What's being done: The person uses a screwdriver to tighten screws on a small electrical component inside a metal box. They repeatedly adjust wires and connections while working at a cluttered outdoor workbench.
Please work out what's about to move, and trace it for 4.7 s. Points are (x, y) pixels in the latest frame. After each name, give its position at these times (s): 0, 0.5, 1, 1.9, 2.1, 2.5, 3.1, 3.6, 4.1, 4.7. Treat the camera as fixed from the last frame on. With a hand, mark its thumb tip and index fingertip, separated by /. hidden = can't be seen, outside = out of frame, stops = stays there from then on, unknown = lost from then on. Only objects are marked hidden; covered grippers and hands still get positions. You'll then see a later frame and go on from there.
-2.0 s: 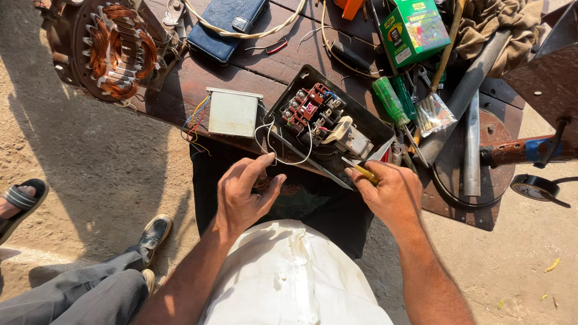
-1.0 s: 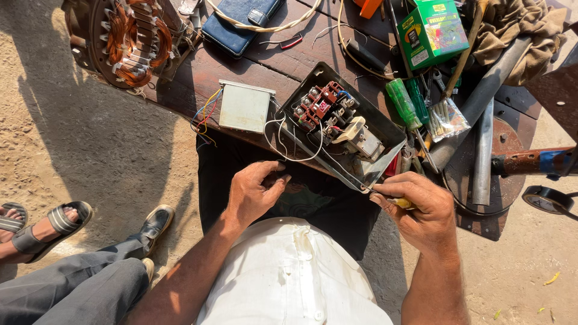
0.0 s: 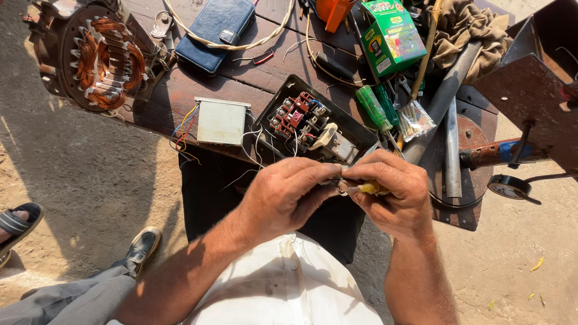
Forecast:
yellow-handled screwdriver: (366, 188) (400, 186) (392, 205) (332, 201) (354, 190) (370, 190) (350, 180) (360, 164) (363, 169) (374, 161)
short white wire: (296, 149) (293, 164) (312, 172) (321, 177) (327, 182) (333, 180) (332, 179) (326, 179) (327, 183) (330, 179)
left hand: (341, 190)/(343, 164) (264, 193)/(262, 178) (306, 223)/(325, 211) (323, 197)/(317, 190) (325, 193)/(327, 184) (325, 190)/(325, 184) (329, 193)/(327, 186) (324, 191)/(323, 188) (324, 195)/(326, 191) (322, 193)/(325, 183)
right hand: (348, 189)/(346, 173) (376, 184)/(380, 178) (364, 194)/(370, 185) (334, 187)/(325, 177) (341, 191)/(333, 178) (350, 191)/(351, 170) (340, 180)/(338, 171) (351, 180)/(333, 173) (348, 188)/(335, 177) (349, 176)/(345, 170)

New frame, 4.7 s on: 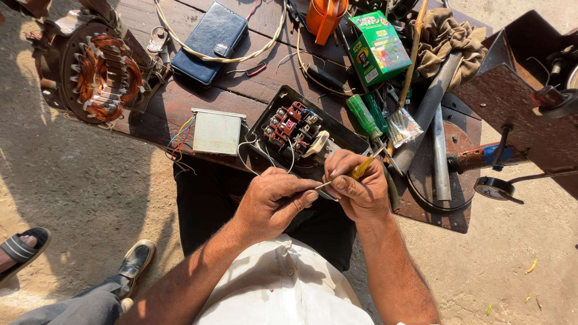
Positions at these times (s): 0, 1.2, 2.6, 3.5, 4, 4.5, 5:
yellow-handled screwdriver: (363, 167) (335, 143) (348, 129) (330, 126) (330, 131) (332, 140) (332, 132)
short white wire: (322, 185) (305, 132) (324, 136) (311, 145) (325, 139) (318, 129) (327, 133)
left hand: (316, 199)/(318, 189) (294, 154)/(294, 137) (280, 194)/(281, 154) (299, 160)/(299, 150) (303, 163)/(299, 135) (303, 127)/(301, 121) (295, 125)/(289, 106)
right hand: (341, 182)/(337, 176) (313, 120)/(317, 111) (324, 122)/(326, 116) (318, 125)/(319, 116) (319, 131)/(323, 124) (318, 139)/(318, 127) (321, 132)/(327, 127)

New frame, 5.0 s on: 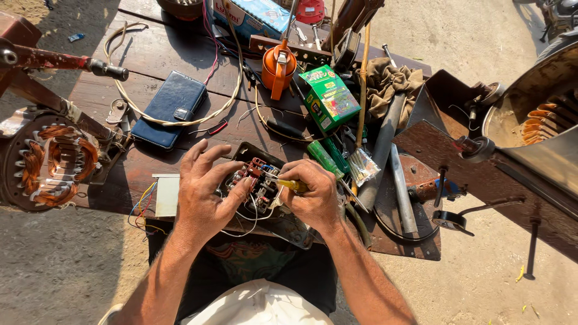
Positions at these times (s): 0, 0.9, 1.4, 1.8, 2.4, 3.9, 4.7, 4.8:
yellow-handled screwdriver: (288, 183) (286, 173) (284, 174) (284, 178) (291, 181) (299, 169) (275, 168) (274, 167)
short white wire: (274, 196) (274, 196) (274, 196) (274, 196) (274, 196) (279, 174) (273, 178) (274, 177)
left hand: (250, 182)/(243, 164) (225, 200)/(230, 182) (224, 205)/(233, 187) (232, 205)/(238, 189) (271, 193)/(249, 158) (282, 196)/(279, 184) (279, 194)/(274, 187) (278, 195)/(274, 188)
right hand: (278, 184)/(282, 180) (285, 180)/(288, 173) (285, 183)/(287, 174) (283, 182)/(286, 174) (288, 185)/(285, 170) (313, 182)/(298, 161) (296, 180)/(280, 167) (297, 181)/(279, 166)

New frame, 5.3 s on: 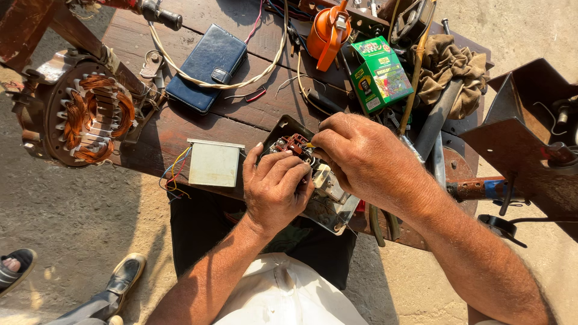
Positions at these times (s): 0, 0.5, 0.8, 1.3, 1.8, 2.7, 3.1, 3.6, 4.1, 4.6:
yellow-handled screwdriver: (310, 145) (309, 143) (309, 143) (307, 141) (308, 140) (311, 137) (310, 139) (309, 139) (329, 139) (355, 139)
right hand: (320, 159)/(319, 142) (317, 153)/(316, 136) (319, 152)/(314, 136) (308, 147)/(297, 119) (313, 134)/(312, 122) (309, 145)/(316, 124) (315, 147)/(326, 130) (313, 143)/(330, 134) (306, 140)/(330, 138) (328, 145)/(346, 132)

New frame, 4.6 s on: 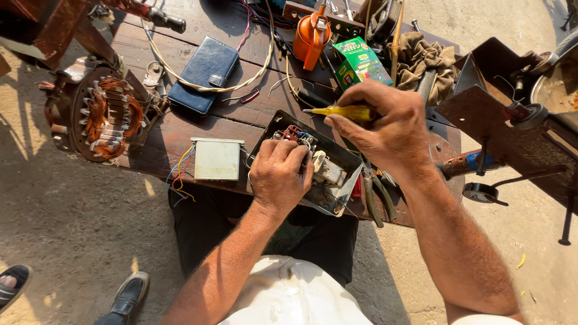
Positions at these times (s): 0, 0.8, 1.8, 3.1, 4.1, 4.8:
yellow-handled screwdriver: (347, 112) (305, 127) (360, 194) (311, 165) (342, 205) (336, 208)
short white wire: (308, 144) hidden (302, 159) stops
left hand: (308, 156)/(303, 149) (306, 159)/(301, 149) (306, 191)/(285, 176) (288, 199)/(267, 173) (240, 153)/(249, 134) (263, 158)/(272, 147)
right hand: (325, 120)/(339, 108) (296, 135)/(304, 129) (341, 187)/(346, 182) (312, 169)/(295, 153) (325, 205)/(334, 195) (317, 201)/(321, 195)

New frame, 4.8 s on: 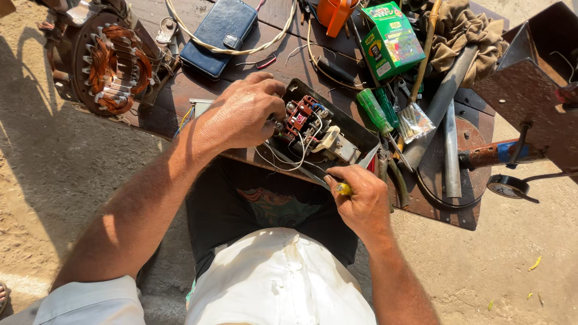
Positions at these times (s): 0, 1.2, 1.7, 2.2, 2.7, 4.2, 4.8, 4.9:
yellow-handled screwdriver: (343, 188) (329, 181) (320, 179) (318, 177) (358, 136) (325, 88) (331, 69) (333, 69)
left hand: (272, 128)/(283, 118) (260, 152)/(273, 147) (272, 156)/(276, 148) (276, 149)/(278, 140) (276, 92)/(278, 80) (314, 78)/(323, 45) (314, 79)/(320, 63) (296, 106)/(300, 68)
right hand: (324, 179)/(329, 173) (310, 170)/(314, 165) (304, 174)/(307, 166) (299, 175)/(306, 162) (329, 129)/(339, 114) (312, 98)/(313, 96) (306, 78)/(306, 73) (310, 77)/(315, 76)

